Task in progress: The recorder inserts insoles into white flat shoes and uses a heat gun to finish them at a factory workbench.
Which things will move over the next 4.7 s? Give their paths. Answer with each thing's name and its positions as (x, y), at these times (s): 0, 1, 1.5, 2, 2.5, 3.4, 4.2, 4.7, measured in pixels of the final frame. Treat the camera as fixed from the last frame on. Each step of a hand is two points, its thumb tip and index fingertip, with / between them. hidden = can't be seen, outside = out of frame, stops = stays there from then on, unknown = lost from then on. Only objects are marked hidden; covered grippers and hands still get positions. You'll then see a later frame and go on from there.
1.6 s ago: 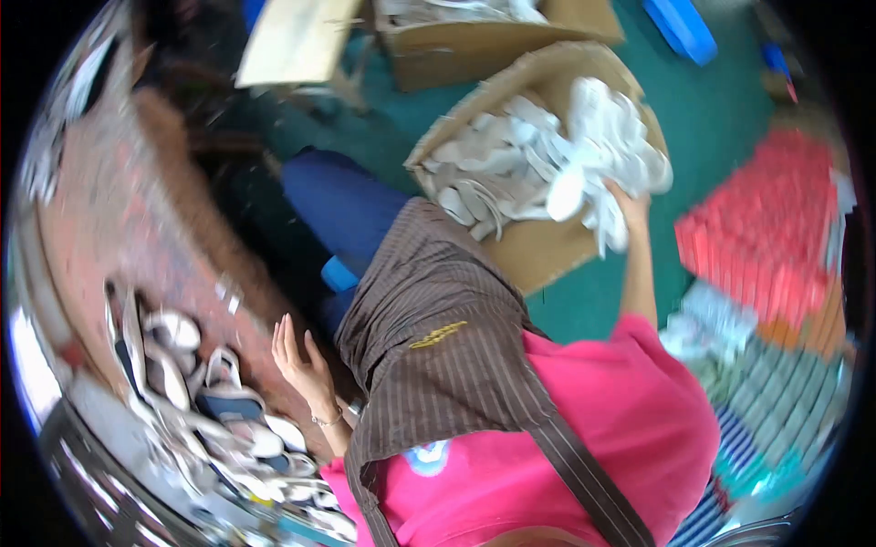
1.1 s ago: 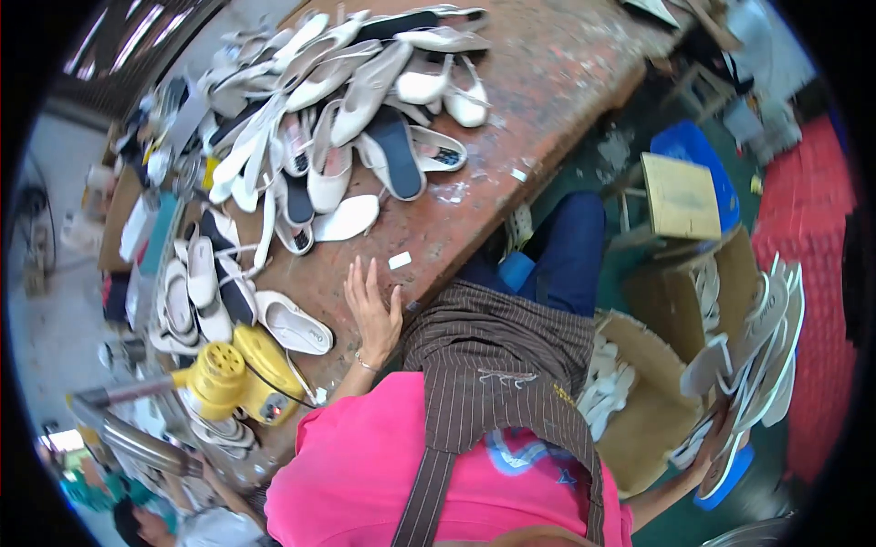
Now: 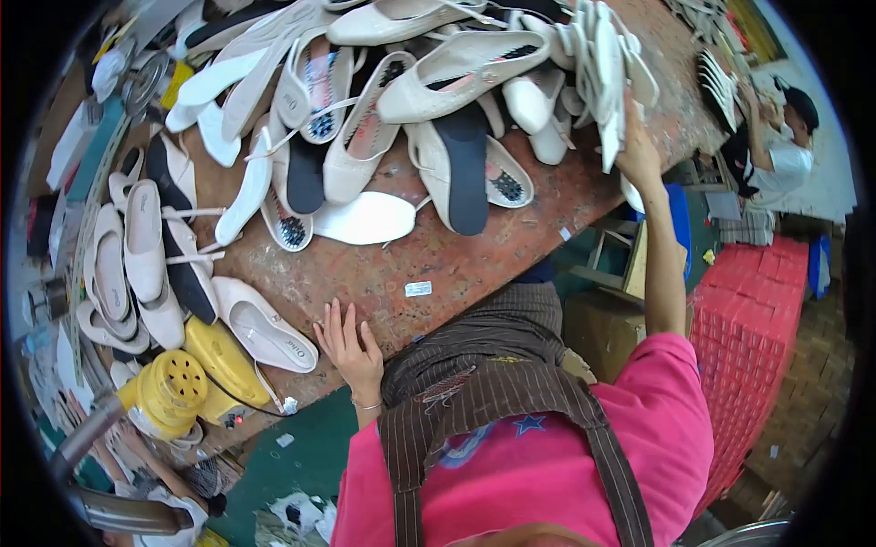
bunch of white insoles: (602, 79) (613, 93) (600, 99) stops
white flat shoe with strap: (452, 167) (452, 167) (452, 167) (429, 180) (411, 296) (410, 300) (412, 303) (410, 293)
white insole: hidden hidden (626, 51) (636, 15) (551, 9) (457, 260) (415, 298) (413, 290)
left hand: (364, 324)/(352, 304) (348, 326)/(340, 310) (392, 294)/(374, 274) (418, 232)/(403, 197) (358, 338)/(356, 323) (366, 341)/(341, 330) (365, 327)/(350, 323) (347, 326)/(348, 327)
right hand: (618, 139)/(629, 90) (635, 57)/(629, 67) (621, 35)/(619, 42) (669, 1)/outside (576, 7)/outside (465, 270)/(439, 237) (397, 326)/(379, 319) (403, 327)/(376, 327)

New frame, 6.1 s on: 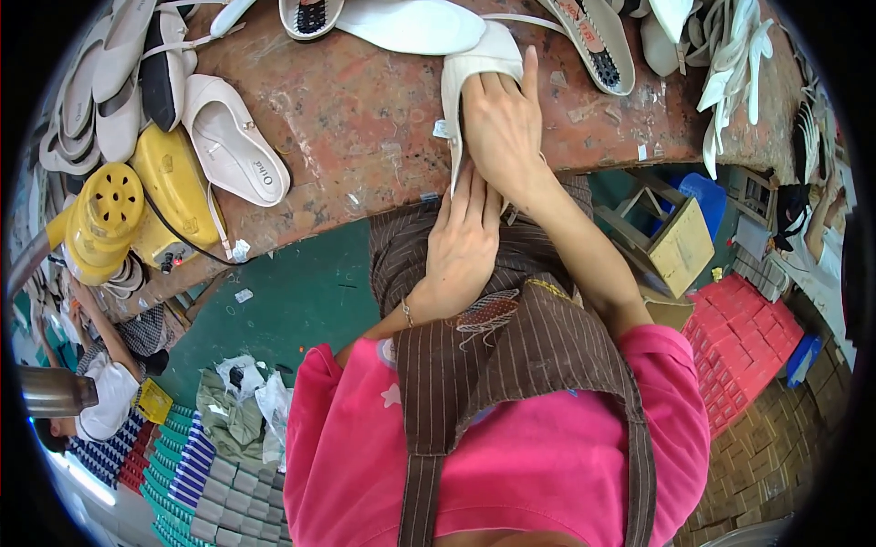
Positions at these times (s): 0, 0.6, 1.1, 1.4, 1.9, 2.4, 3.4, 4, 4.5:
white flat shoe with strap: (482, 109) (480, 105) (474, 88) (477, 84) (234, 102) (277, 82) (269, 120) stops
white insole: hidden hidden hidden (477, 94) (246, 114) (282, 96) (276, 139) stops
white flat shoe with strap: (594, 38) (594, 38) (594, 38) (594, 38) (594, 38) (594, 38) (481, 107) (492, 104) (459, 128)
white insole: (671, 16) (671, 16) (671, 16) hidden hidden hidden (638, 126) (627, 91) (572, 119)
left hand: (487, 222)/(487, 184) (487, 216)/(489, 176) (501, 204)/(492, 157) (500, 172)/(490, 162) (310, 154)/(298, 165) (324, 119)/(290, 99) (471, 120)/(472, 98) (437, 109)/(431, 97) (390, 160)/(349, 139)
right hand: (472, 116)/(475, 87) (471, 115)/(470, 79) (490, 111)/(488, 107) (721, 5)/(727, 4) outside (767, 50)/(767, 32) (676, 24)/outside (657, 26)/outside (552, 138)/(525, 109)

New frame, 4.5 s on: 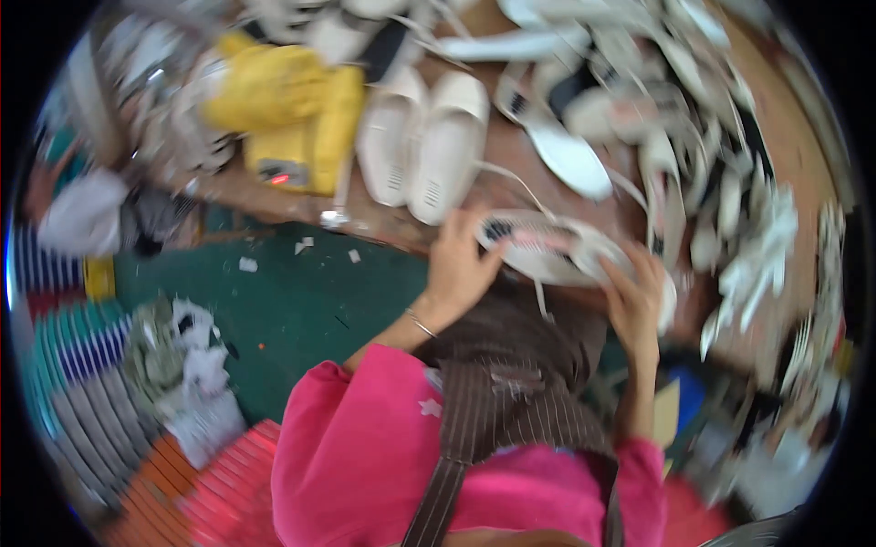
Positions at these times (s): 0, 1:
white flat shoe with strap: (550, 248) (540, 262)
white insole: (632, 276) (550, 259)
left hand: (504, 240)/(487, 207) (482, 236)/(478, 220)
right hand: (613, 284)/(609, 256) (516, 262)/(506, 240)

